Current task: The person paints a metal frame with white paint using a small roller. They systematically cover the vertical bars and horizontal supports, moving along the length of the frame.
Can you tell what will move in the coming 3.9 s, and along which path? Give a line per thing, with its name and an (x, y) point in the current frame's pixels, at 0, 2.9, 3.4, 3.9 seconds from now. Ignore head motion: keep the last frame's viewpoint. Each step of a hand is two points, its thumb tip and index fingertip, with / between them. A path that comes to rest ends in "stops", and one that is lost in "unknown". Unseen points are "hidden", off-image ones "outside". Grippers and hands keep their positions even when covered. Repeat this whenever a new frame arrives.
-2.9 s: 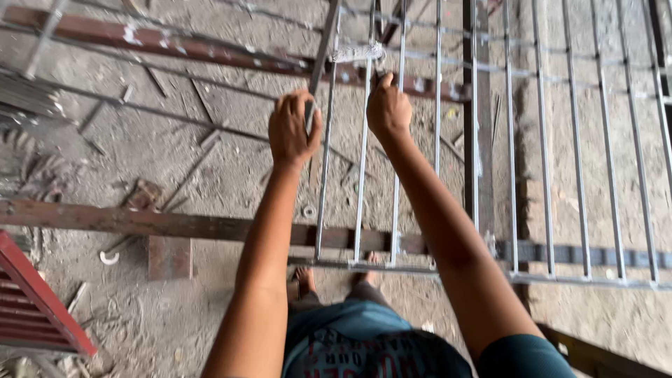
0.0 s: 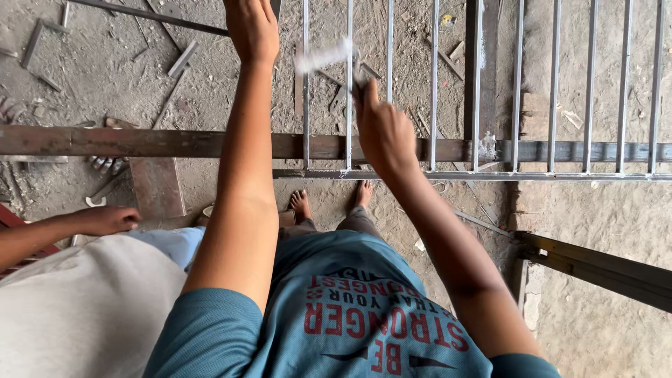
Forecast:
small paint roller: (349, 67) (432, 153) (506, 163) (629, 223)
right hand: (356, 100)/(375, 78) (447, 191)/(457, 161) (503, 203)/(517, 184) (621, 254)/(606, 246)

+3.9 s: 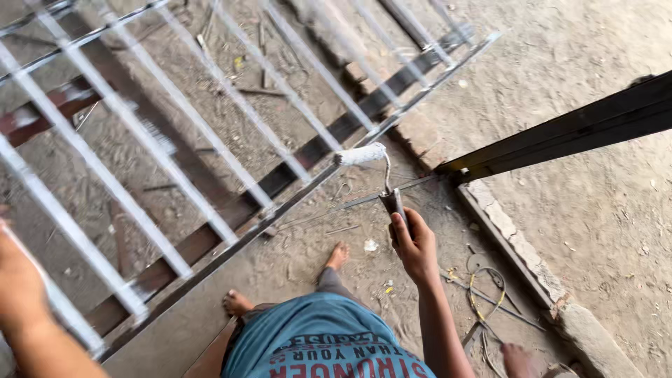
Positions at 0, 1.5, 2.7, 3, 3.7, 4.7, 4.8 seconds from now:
small paint roller: (384, 183) outside outside outside outside outside outside
left hand: (23, 231)/(23, 219) outside outside outside outside outside outside
right hand: (395, 217)/(389, 213) outside outside outside outside outside outside

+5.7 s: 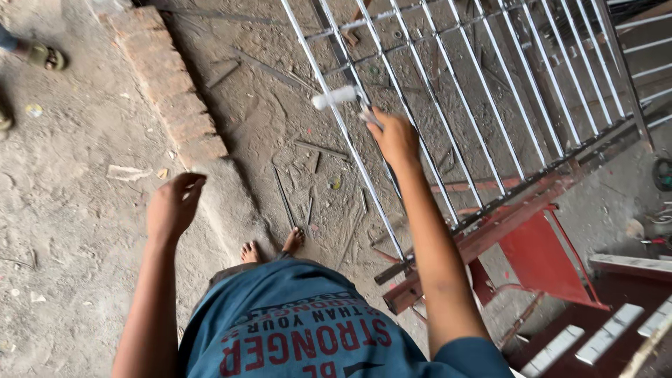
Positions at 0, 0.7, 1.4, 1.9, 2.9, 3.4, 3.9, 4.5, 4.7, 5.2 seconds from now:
small paint roller: (356, 104) (360, 103) (409, 218) (389, 177) (427, 255) (416, 228) (396, 198) (341, 129) stops
left hand: (203, 183)/(203, 178) (301, 215)/(298, 202) (198, 230)/(189, 221) (239, 209)/(234, 197) (302, 211)/(307, 200) (359, 280)/(370, 265) (364, 288)/(362, 277) (356, 288)/(383, 280) (357, 286)/(382, 278) (355, 288)/(378, 281)
right hand: (370, 123)/(372, 109) (367, 123)/(374, 108) (421, 248)/(428, 228) (406, 210)/(410, 193) (444, 279)/(448, 257) (428, 262)/(434, 240) (403, 239)/(412, 229) (345, 161)/(358, 153) (344, 158)/(356, 147) (342, 153)/(356, 143)

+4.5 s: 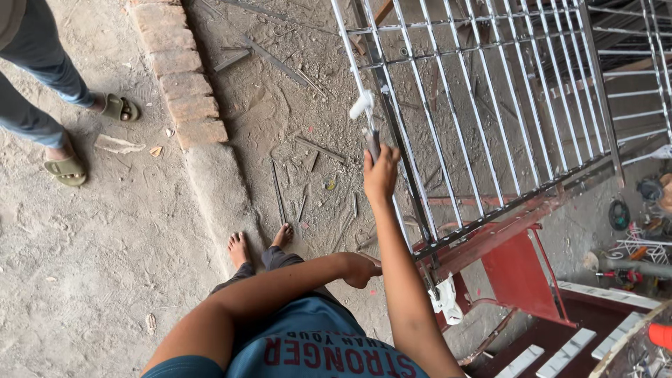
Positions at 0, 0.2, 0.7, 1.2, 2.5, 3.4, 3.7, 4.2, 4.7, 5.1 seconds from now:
small paint roller: (369, 122) (368, 117) (368, 117) (435, 183) (461, 225) (470, 259) (453, 201) (463, 228) (438, 144) (449, 193)
left hand: (361, 278)/(386, 273) (361, 277)/(385, 272) (360, 278)/(381, 274) (378, 290)/(387, 279) (397, 281)/(407, 253) (392, 266)/(399, 264) (394, 276)/(392, 271) (396, 266)/(394, 266) (399, 270)/(402, 267) (395, 265)/(395, 265)
right hand: (368, 152)/(381, 147) (368, 149)/(380, 141) (367, 143)/(381, 136) (429, 223)/(432, 218) (469, 249)/(477, 236) (478, 280)/(482, 266) (460, 221)/(464, 211) (472, 250)/(477, 234) (440, 163)/(445, 159) (460, 215)/(464, 202)

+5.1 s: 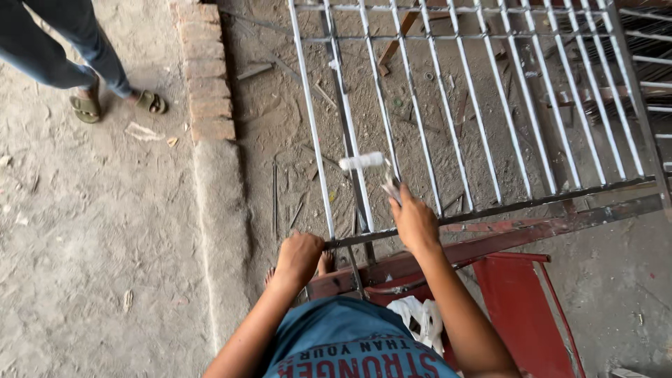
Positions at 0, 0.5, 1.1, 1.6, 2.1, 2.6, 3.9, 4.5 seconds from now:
small paint roller: (383, 174) (347, 49) (375, 139) (341, 56) (373, 118) (440, 231) (393, 121) (406, 150)
left hand: (312, 250)/(314, 252) (307, 263)/(307, 229) (309, 260)/(315, 228) (311, 252)/(313, 255) (313, 219)/(306, 215) (309, 201)/(301, 191) (305, 211)/(308, 196) (302, 205)/(306, 192)
right hand: (392, 201)/(404, 190) (353, 69)/(363, 62) (386, 163)/(394, 153) (350, 78)/(358, 71) (385, 137)/(391, 123) (451, 256)/(456, 240) (401, 142)/(410, 128) (420, 175)/(425, 165)

